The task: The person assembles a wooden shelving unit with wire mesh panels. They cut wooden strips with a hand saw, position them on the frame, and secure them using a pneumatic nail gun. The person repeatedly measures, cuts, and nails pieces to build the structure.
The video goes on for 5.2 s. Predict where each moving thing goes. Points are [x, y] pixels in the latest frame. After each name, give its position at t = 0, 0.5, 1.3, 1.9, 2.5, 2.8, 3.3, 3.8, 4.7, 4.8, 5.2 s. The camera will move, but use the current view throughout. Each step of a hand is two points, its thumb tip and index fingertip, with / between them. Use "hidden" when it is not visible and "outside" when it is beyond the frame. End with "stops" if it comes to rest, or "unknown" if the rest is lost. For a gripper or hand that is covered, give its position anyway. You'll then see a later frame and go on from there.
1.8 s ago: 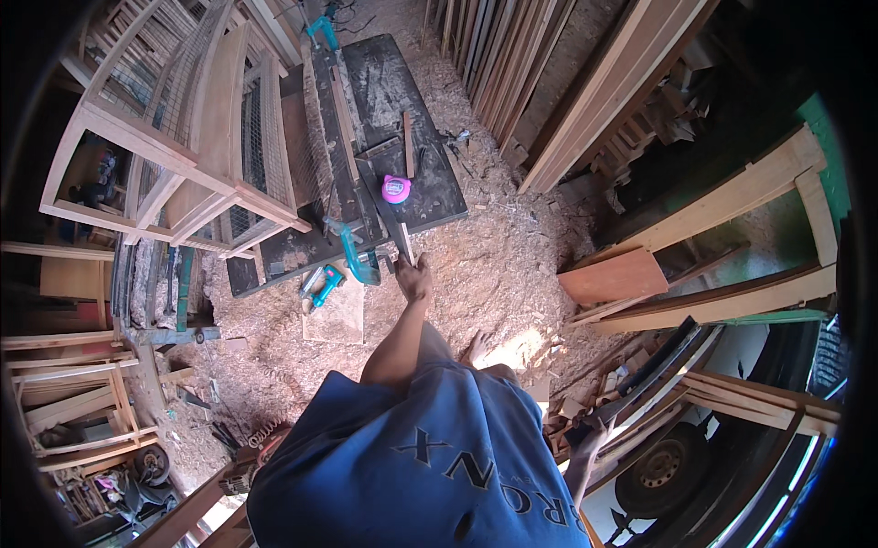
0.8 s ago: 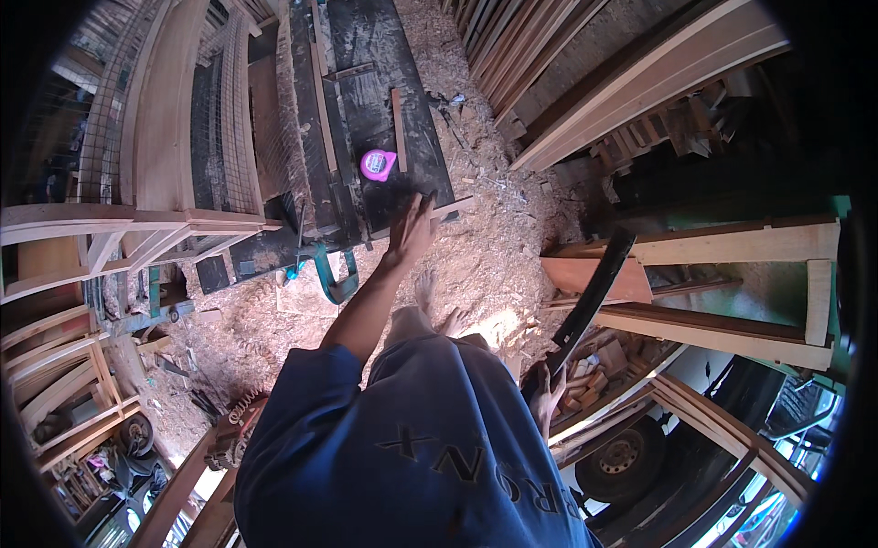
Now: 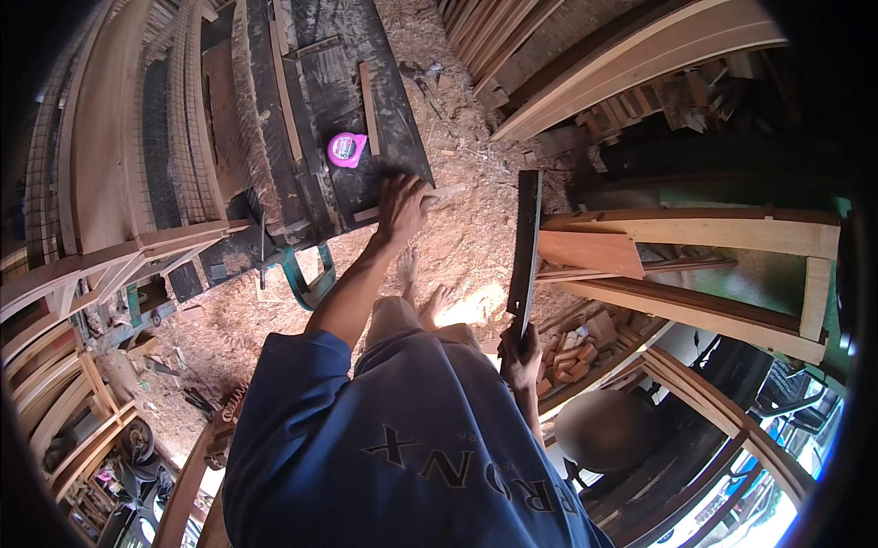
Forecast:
hand saw with dark blade: [525, 253] [522, 251] [464, 213] [476, 220] [467, 240] [467, 243] [462, 220] [474, 244] [470, 219] stops
right hand: [506, 334]/[511, 330] [504, 330]/[510, 325] [477, 286]/[487, 265] [483, 302]/[492, 284] [482, 315]/[496, 294] [484, 314]/[494, 294] [480, 294]/[486, 280] [481, 291]/[489, 277] [487, 289]/[499, 269] [488, 291]/[501, 271] [473, 272]/[486, 253]

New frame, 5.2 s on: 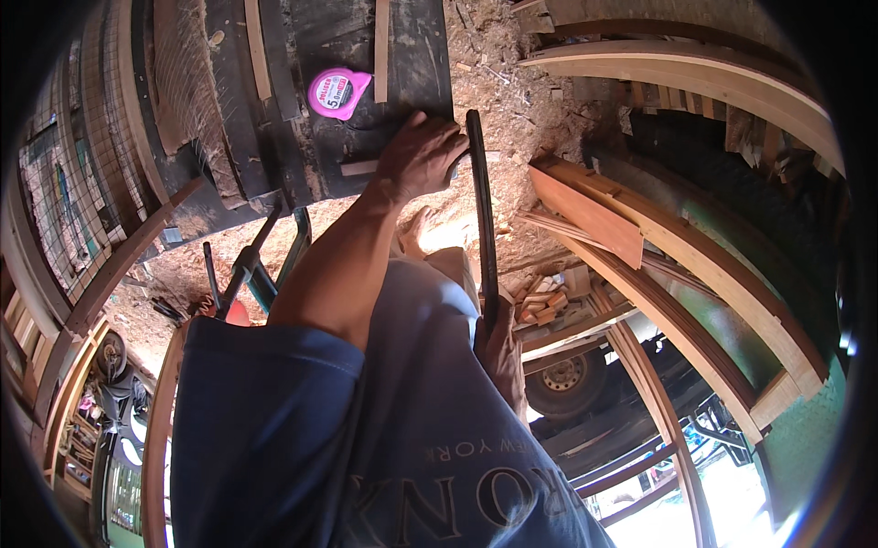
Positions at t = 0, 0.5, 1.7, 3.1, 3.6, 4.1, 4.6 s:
hand saw with dark blade: [484, 212] [492, 211] [495, 202] [483, 227] [479, 193] [486, 208] [496, 220]
left hand: [450, 159]/[460, 140] [451, 151]/[453, 135] [452, 154]/[456, 142] [453, 166]/[455, 156] [461, 181]/[457, 152] [449, 162]/[457, 145] [449, 150]/[455, 139]
right hand: [481, 282]/[501, 257] [505, 312]/[511, 299] [503, 287]/[518, 268] [474, 315]/[498, 291] [476, 305]/[492, 281] [493, 313]/[505, 298] [508, 306]/[521, 292]

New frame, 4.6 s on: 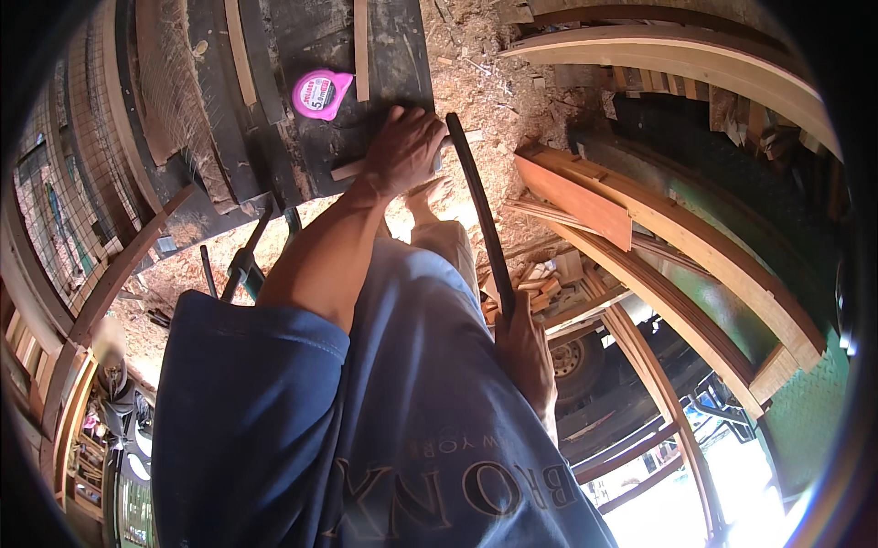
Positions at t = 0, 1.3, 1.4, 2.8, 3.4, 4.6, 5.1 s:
hand saw with dark blade: [481, 208] [543, 210] [536, 213] [565, 140] outside [114, 298] hidden
short thin wooden strip: [405, 153] [384, 164] [385, 164] [379, 155] [388, 318] [152, 322] [79, 289]
left hand: [432, 144]/[438, 132] [438, 161]/[433, 155] [438, 160]/[432, 153] [442, 161]/[460, 150] [389, 287]/[384, 284] [153, 323]/[140, 319] [85, 291]/[75, 255]
right hand: [499, 292]/[511, 277] [495, 288]/[503, 284] [494, 289]/[501, 285] [537, 239]/[562, 201] [392, 72]/[376, 44] [159, 331]/[151, 324] [79, 307]/[68, 304]

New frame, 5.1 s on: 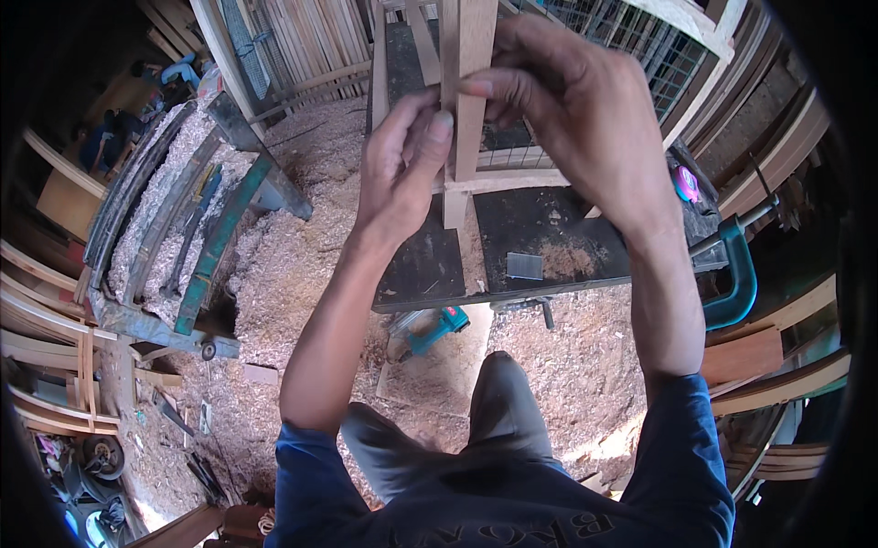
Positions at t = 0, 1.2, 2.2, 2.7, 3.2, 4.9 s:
short thin wooden strip: [471, 89] [456, 62] [452, 64] [454, 63] [449, 61] [456, 73]
left hand: [446, 118]/[450, 92] [484, 121]/[440, 48] [477, 118]/[428, 44] [479, 118]/[428, 48] [468, 103]/[433, 59] [478, 99]/[425, 41]
right hand: [478, 80]/[472, 48] [461, 45]/[491, 53] [475, 38]/[474, 28] [441, 35]/[482, 22] [439, 32]/[480, 14] [431, 330]/[436, 315]

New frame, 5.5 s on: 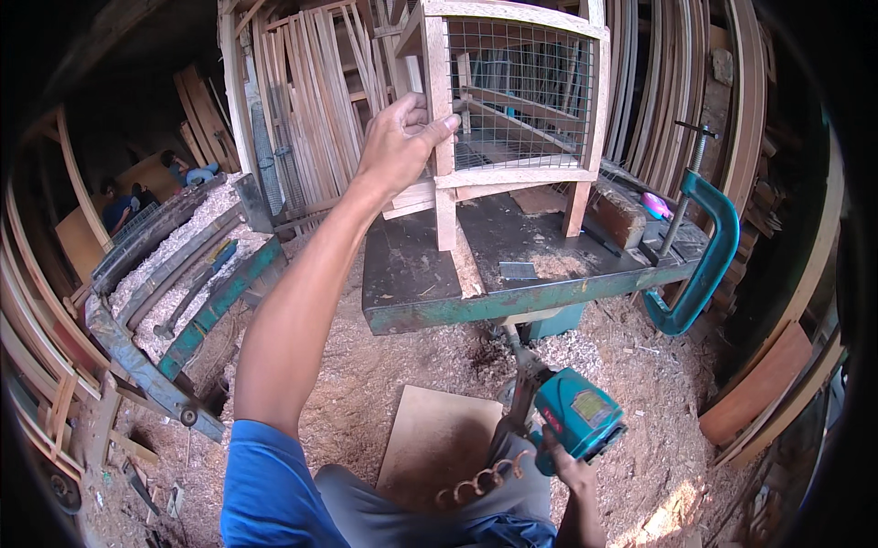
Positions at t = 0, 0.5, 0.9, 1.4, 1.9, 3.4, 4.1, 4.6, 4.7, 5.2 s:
teal pneumatic nail gun: [567, 415] [642, 41] [561, 45] [537, 41] [577, 55] [527, 121] [537, 217] [525, 215] [528, 210] [555, 292]
left hand: [459, 122]/[422, 102] [464, 122]/[443, 109] [464, 124]/[437, 100] [465, 124]/[435, 101] [465, 121]/[443, 104] [468, 123]/[446, 103] [469, 119]/[441, 95] [471, 119]/[437, 89] [472, 118]/[438, 90] [470, 120]/[431, 87]
right hand: [547, 436]/[548, 433] [628, 73]/[641, 81] [542, 80]/[561, 74] [521, 73]/[551, 89] [548, 89]/[577, 97] [521, 152]/[539, 140] [562, 261]/[562, 208] [557, 254]/[544, 207] [560, 252]/[547, 203] [561, 347]/[573, 274]

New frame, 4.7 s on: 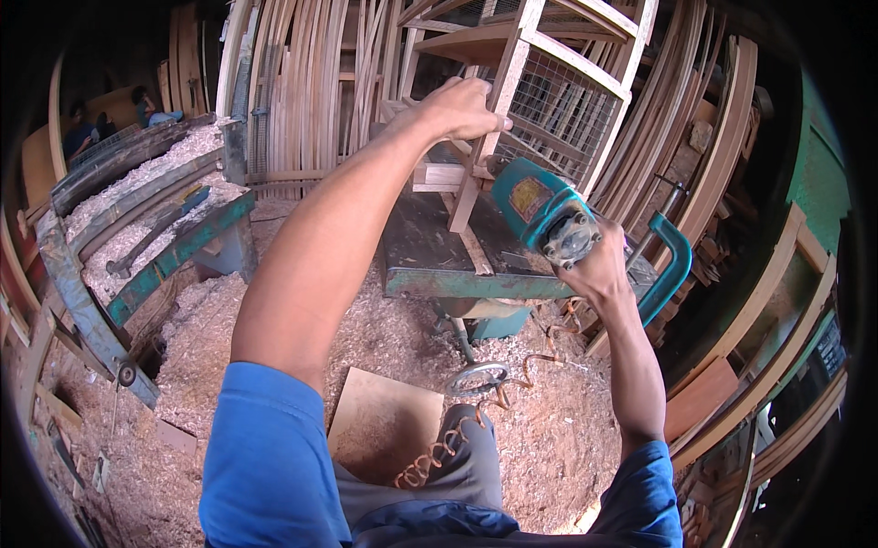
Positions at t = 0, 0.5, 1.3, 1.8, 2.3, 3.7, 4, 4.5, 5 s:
teal pneumatic nail gun: [545, 212] [567, 276] [454, 446] [405, 418] [390, 424] [412, 418] stops
wire mesh panel: hidden hidden [601, 216] [601, 216] [601, 216] [601, 216] [589, 208] [726, 60] outside
left hand: [509, 128]/[479, 94] [507, 129]/[474, 90] [492, 112]/[478, 86] [503, 85]/[481, 92] [523, 105]/[484, 92] [520, 96]/[493, 98] [527, 99]/[494, 97] [508, 117]/[486, 114] [524, 38]/[498, 17]
right hand: [559, 251]/[556, 211] [556, 325]/[576, 267] [458, 461]/[464, 450] [413, 412]/[411, 411] [392, 413]/[391, 418] [613, 243]/[615, 235] [588, 190]/[597, 183] [760, 94]/[763, 73] outside

